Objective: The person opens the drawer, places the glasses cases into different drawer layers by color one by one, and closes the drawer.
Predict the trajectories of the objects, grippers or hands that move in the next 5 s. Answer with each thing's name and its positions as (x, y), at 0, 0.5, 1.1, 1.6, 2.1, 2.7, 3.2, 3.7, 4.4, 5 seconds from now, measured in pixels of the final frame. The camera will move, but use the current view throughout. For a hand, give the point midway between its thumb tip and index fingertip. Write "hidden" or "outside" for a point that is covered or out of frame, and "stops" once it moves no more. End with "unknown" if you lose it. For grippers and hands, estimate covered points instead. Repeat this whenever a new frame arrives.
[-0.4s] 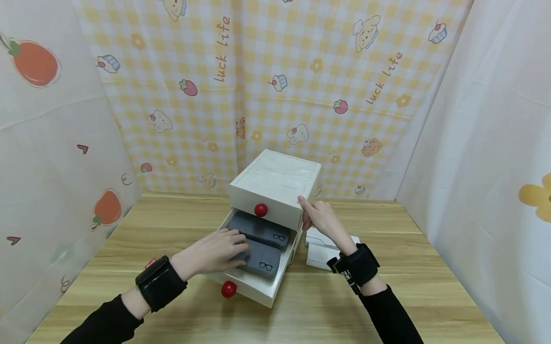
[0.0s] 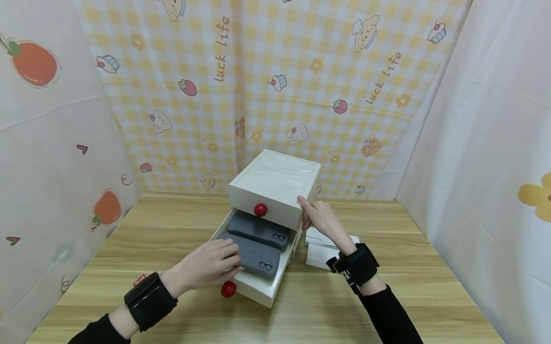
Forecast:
gray glasses case: (248, 255) (248, 255) (248, 255) (248, 245) (257, 232) hidden hidden hidden hidden hidden
cream middle drawer with red knob: (244, 263) (244, 263) (244, 263) (247, 257) (255, 247) (264, 234) (264, 225) (265, 220) stops
left hand: (237, 269) (223, 285) (223, 289) (228, 276) (239, 258) (253, 237) (255, 228) (257, 223) (227, 193) (232, 183)

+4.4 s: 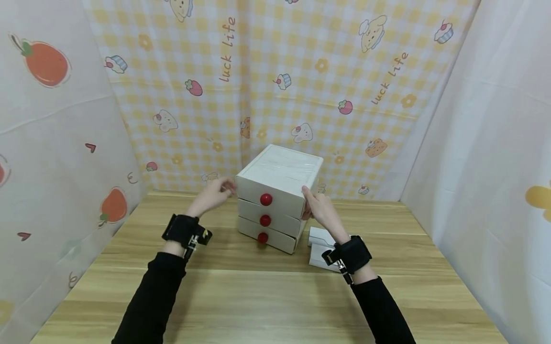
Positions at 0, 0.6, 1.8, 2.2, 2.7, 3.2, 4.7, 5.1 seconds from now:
cream bottom drawer with red knob: (266, 236) (266, 236) (266, 236) (265, 236) (266, 236) (262, 237) (249, 257) (249, 258)
right hand: (301, 201) (301, 201) (263, 242) (262, 239) (261, 239) (256, 243) (230, 283) (228, 289)

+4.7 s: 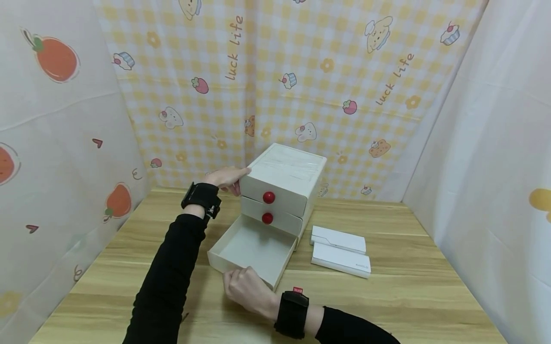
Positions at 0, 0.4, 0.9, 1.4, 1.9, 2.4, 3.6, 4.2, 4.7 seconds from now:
flat white glasses case: (341, 260) (341, 260) (341, 260) (341, 260) (339, 257) (339, 260) (294, 243) (260, 236) (259, 241)
right hand: (233, 280) (232, 285) (261, 272) (309, 255) (326, 259) (324, 262) (282, 247) (248, 237) (245, 242)

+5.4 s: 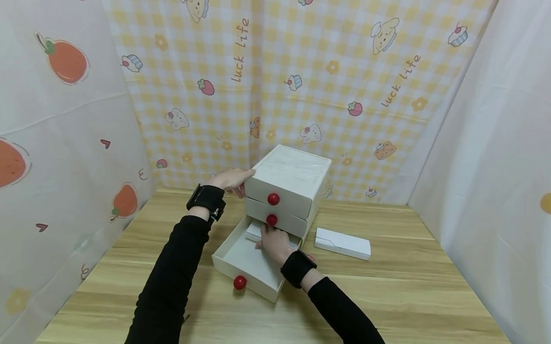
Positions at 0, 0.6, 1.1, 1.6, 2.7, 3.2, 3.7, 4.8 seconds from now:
white glasses case with envelope flap: (343, 244) (343, 244) (343, 244) (343, 244) (341, 243) (339, 246) (337, 247) (269, 243)
right hand: (257, 241) (264, 245) (284, 243) (312, 237) (330, 242) (330, 246) (326, 248) (263, 246)

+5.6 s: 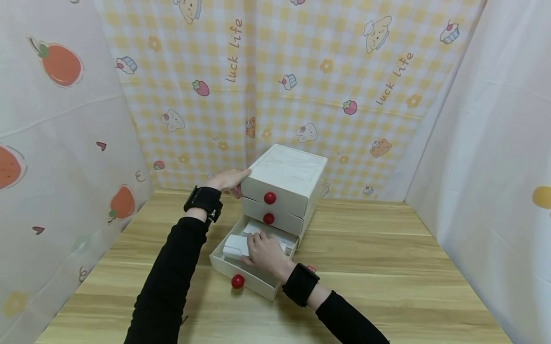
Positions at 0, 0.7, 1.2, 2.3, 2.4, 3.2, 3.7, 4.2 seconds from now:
cream bottom drawer with red knob: (252, 259) (252, 259) (254, 258) (255, 249) (257, 248) (266, 235) stops
white glasses case with envelope flap: (251, 251) (256, 252) (256, 253) (259, 243) (261, 241) hidden hidden hidden
right hand: (243, 250) (236, 253) (224, 284) (233, 264) (236, 261) (260, 242) (263, 239) (261, 238)

